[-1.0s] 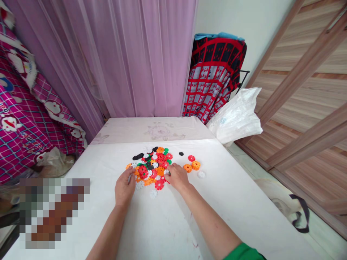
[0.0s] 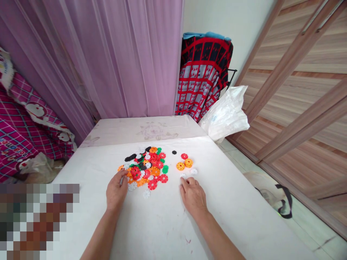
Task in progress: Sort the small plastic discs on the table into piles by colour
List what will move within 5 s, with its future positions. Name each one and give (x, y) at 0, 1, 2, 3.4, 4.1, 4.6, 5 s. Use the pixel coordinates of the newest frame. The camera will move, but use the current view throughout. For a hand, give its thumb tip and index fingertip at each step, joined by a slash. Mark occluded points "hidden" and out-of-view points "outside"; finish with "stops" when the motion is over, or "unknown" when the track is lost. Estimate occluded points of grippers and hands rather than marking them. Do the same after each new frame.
white plastic disc: (146, 194) (147, 194) (188, 173) stops
left hand: (125, 177)/(128, 172) (126, 177)/(129, 172) (125, 177)/(128, 172) (142, 185)/(143, 174) (135, 186)/(140, 182) (129, 186)/(133, 181) (128, 185)/(133, 181)
right hand: (182, 185)/(180, 179) (147, 199)/(146, 191) (189, 175)/(189, 172) (152, 178)/(152, 171) (157, 181)/(156, 176) (155, 179)/(153, 175) (158, 179)/(156, 178)

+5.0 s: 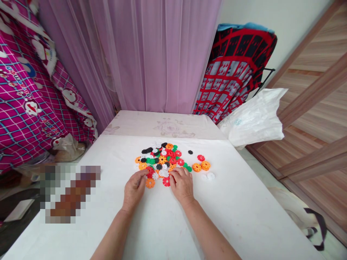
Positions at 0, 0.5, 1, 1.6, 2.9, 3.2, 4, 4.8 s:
white plastic disc: (165, 173) (166, 174) (169, 177) (192, 184) (204, 176) stops
right hand: (172, 175)/(170, 174) (166, 177)/(166, 173) (169, 180)/(169, 175) (197, 184)/(195, 184) (204, 178)/(206, 176) (205, 180)/(204, 177) (202, 181)/(198, 180) (164, 177)/(166, 171)

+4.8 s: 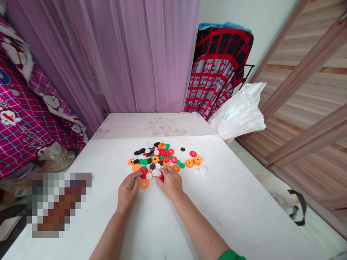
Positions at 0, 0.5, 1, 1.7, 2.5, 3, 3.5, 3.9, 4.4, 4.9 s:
white plastic disc: (158, 173) (184, 174) (196, 171) (196, 171) (196, 171) (196, 171) hidden hidden hidden hidden
white plastic disc: hidden hidden hidden hidden (155, 172) (155, 173) (188, 174) (197, 171) stops
right hand: (158, 177)/(160, 171) (185, 177)/(185, 171) (198, 174)/(199, 169) (197, 179)/(193, 178) (173, 180)/(168, 178) (156, 175)/(156, 172) (189, 177)/(189, 173) (197, 175)/(199, 169) (198, 179)/(196, 181) (196, 179)/(194, 179)

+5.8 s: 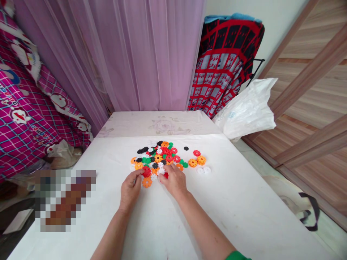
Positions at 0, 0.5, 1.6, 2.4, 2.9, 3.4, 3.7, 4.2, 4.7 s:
white plastic disc: (161, 171) (200, 170) (200, 170) (200, 170) (200, 170) hidden hidden hidden hidden
white plastic disc: hidden (160, 173) (160, 173) (160, 173) (169, 172) (201, 169) stops
right hand: (163, 174)/(163, 170) (201, 172)/(202, 169) (204, 178)/(202, 179) (162, 176)/(163, 171) (170, 176)/(171, 171) (202, 172)/(203, 170) (203, 173)/(203, 170) (202, 177)/(199, 178) (169, 179)/(166, 176)

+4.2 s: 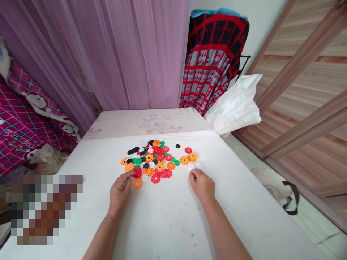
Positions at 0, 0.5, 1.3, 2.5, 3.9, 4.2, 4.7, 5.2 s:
white plastic disc: hidden (152, 165) (158, 173) (192, 167) stops
red plastic disc: hidden hidden hidden (168, 173) (189, 146) (189, 149) stops
right hand: (194, 174)/(191, 176) (160, 179)/(158, 176) (159, 174)/(161, 171) (197, 167)/(195, 165) (189, 149)/(189, 143) (188, 149)/(190, 143) (190, 149)/(190, 146) (166, 174)/(167, 172)

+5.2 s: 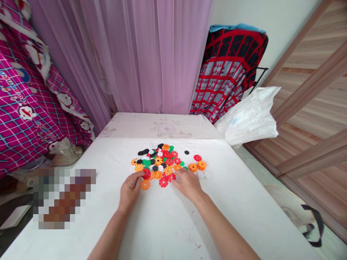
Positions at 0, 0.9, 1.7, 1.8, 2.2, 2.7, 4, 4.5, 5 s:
red plastic disc: (172, 177) (176, 180) (198, 154) (199, 153) (198, 157) (198, 158) (198, 158) hidden hidden
red plastic disc: (164, 182) (164, 182) (164, 182) (164, 182) (164, 182) (164, 182) (166, 183) (199, 156) (198, 157)
right hand: (174, 179)/(175, 177) (175, 185)/(178, 179) (200, 153)/(196, 154) (201, 152)/(200, 151) (198, 156)/(199, 156) (201, 157)/(200, 158) (171, 179)/(168, 180) (200, 154)/(200, 154) (200, 155)/(199, 156)

